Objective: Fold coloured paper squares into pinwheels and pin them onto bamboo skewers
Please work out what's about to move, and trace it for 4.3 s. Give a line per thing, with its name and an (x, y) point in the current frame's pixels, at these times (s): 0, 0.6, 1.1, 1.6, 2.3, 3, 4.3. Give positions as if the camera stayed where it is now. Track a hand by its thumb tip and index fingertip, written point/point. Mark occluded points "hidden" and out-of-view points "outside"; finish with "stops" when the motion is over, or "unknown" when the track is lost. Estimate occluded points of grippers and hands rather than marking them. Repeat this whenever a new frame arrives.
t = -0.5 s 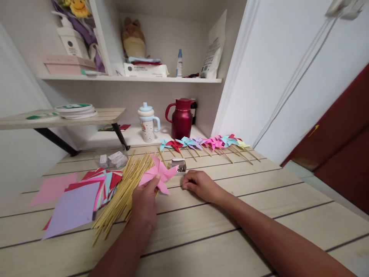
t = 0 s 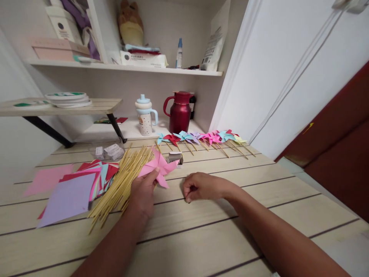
pink paper pinwheel: (160, 168) (162, 169) (162, 167) (162, 168) (170, 172) (176, 176) (178, 173)
left hand: (163, 168)/(161, 167) (166, 170)/(163, 167) (166, 169)/(163, 169) (167, 171)/(164, 171) (173, 173)/(171, 170) (179, 177)/(177, 176) (180, 175)/(179, 183)
right hand: (188, 202)/(189, 203) (185, 203)/(188, 199) (185, 199)/(186, 198) (185, 196)/(185, 196) (180, 175)/(178, 171) (179, 175)/(178, 172) (180, 174)/(182, 175)

